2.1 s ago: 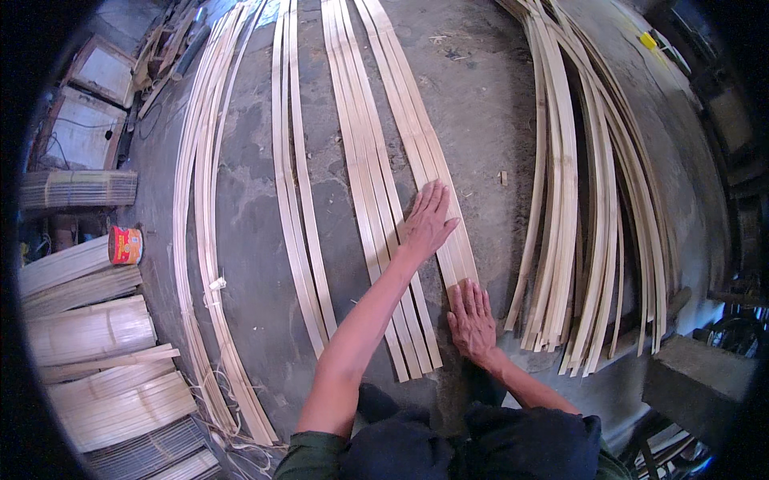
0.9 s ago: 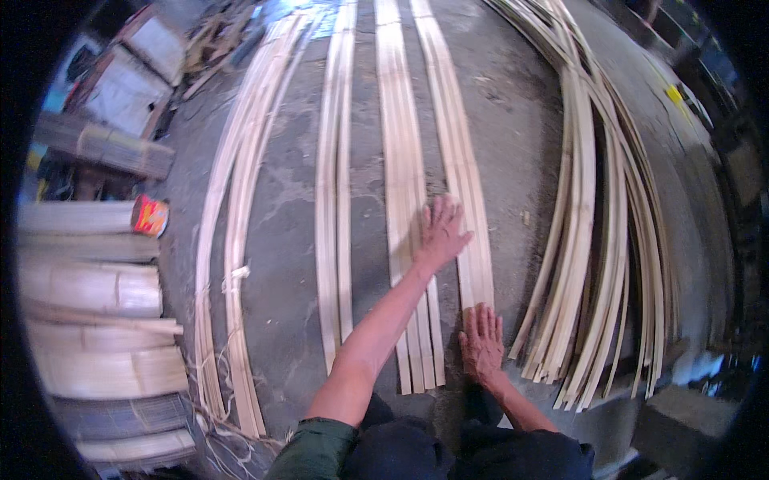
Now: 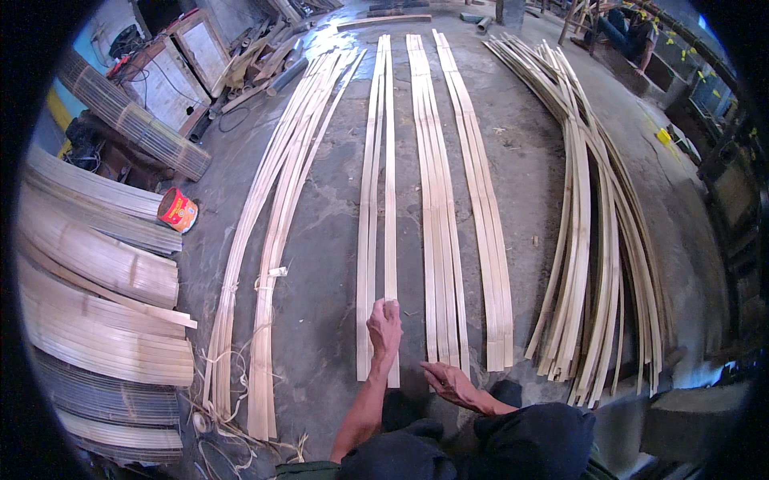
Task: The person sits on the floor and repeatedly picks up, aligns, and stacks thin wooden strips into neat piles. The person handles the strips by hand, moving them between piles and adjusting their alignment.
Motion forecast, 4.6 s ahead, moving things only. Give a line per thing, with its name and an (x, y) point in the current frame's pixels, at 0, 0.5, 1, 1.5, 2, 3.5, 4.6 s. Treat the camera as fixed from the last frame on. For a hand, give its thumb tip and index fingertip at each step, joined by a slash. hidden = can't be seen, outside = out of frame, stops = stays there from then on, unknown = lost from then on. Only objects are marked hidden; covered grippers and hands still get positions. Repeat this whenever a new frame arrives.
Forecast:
long thin pale wooden strip: (390, 204) (448, 196) (467, 205) (472, 205) (495, 204) (493, 206) (468, 211)
left hand: (398, 303)/(392, 304) (459, 288)/(455, 287) (475, 303)/(470, 304) (479, 305)/(465, 301) (497, 298)/(493, 300) (467, 314)/(464, 287) (458, 314)/(455, 291)
right hand: (428, 376)/(423, 360) (458, 353)/(455, 336) (473, 359)/(470, 359) (477, 355)/(474, 362) (494, 339)/(488, 333) (492, 337)/(500, 320) (474, 348)/(480, 331)

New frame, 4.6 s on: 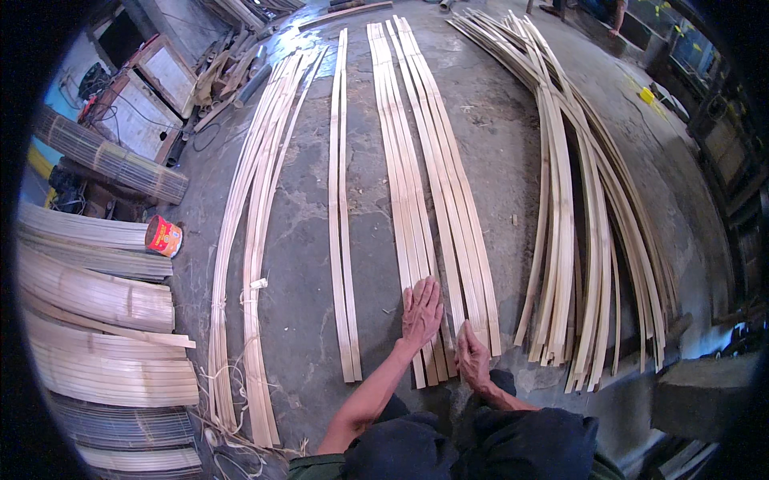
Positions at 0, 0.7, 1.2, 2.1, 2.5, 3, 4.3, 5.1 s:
long thin pale wooden strip: (437, 198) (438, 198) (384, 200) (363, 205) stops
long thin pale wooden strip: (344, 202) (344, 202) (344, 202) (344, 202) (345, 207) (348, 203) (379, 202) (429, 195)
left hand: (441, 306)/(435, 282) (458, 282)/(449, 284) (402, 274)/(396, 275) (355, 303)/(343, 301) (355, 300)/(351, 299) (356, 297)/(346, 290) (391, 294)/(386, 296) (448, 282)/(445, 280)
right hand: (460, 338)/(466, 321) (455, 348)/(462, 324) (450, 349)/(447, 335) (446, 358)/(443, 350) (445, 358)/(442, 352) (445, 360)/(442, 354) (443, 362)/(439, 356) (453, 344)/(458, 321)

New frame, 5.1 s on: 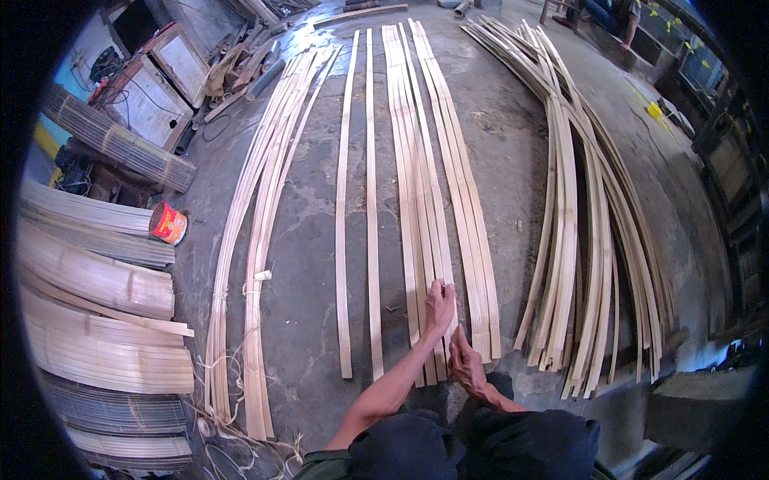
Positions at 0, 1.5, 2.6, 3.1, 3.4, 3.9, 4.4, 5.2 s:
long thin pale wooden strip: (437, 198) (487, 198) (486, 213) (482, 195) (481, 191) (484, 186) (437, 190) (439, 187)
left hand: (451, 284)/(448, 283) (490, 336)/(494, 312) (469, 329)/(469, 302) (475, 333)/(472, 305) unknown
right hand: (453, 346)/(459, 322) (506, 329)/(510, 316) (500, 326)/(504, 312) (498, 321)/(503, 307) (500, 321)/(505, 306) (500, 323)/(507, 305) (453, 334)/(457, 319) (458, 336)/(464, 318)

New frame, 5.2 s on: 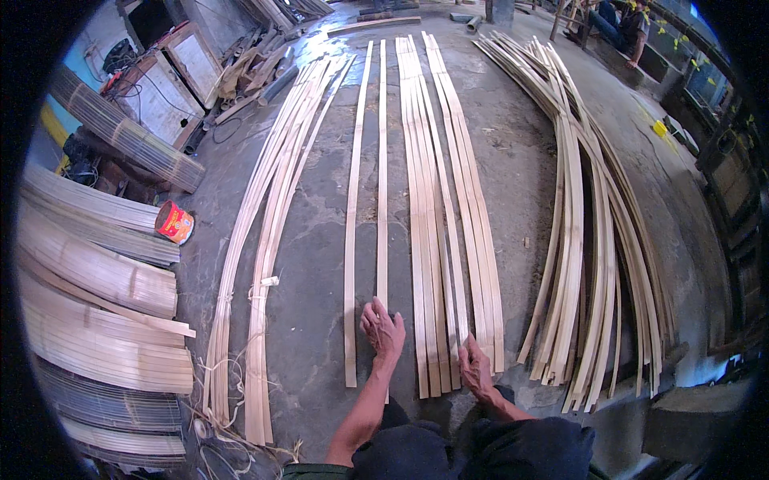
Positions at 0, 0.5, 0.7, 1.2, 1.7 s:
long thin pale wooden strip: (382, 214) (379, 219) (384, 223) (386, 221) (398, 218)
long thin pale wooden strip: (447, 202) (445, 206) (447, 212) (448, 211) (501, 202)
left hand: (396, 315)/(375, 299) (387, 315)/(374, 300) (390, 315)/(377, 299) (395, 308)/(380, 299) (407, 299)/(392, 287)
right hand: (461, 349)/(467, 332) (457, 349)/(462, 332) (457, 352)/(462, 334) (460, 349)/(469, 331) (507, 328)/(518, 309)

